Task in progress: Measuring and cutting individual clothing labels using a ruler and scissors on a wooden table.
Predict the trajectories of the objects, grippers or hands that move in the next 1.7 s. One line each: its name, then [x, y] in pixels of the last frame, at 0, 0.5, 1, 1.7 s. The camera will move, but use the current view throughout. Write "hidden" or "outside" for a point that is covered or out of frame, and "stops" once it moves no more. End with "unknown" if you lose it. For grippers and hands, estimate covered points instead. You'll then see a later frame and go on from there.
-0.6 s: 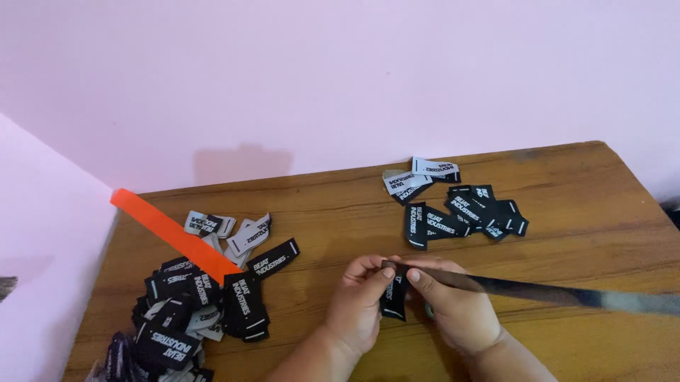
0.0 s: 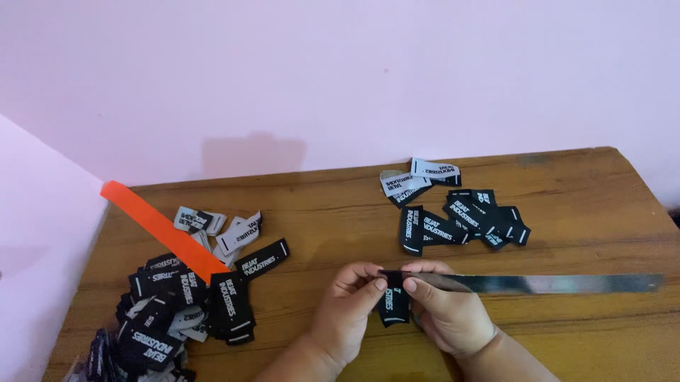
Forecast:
steel ruler: [523, 283] [511, 274] stops

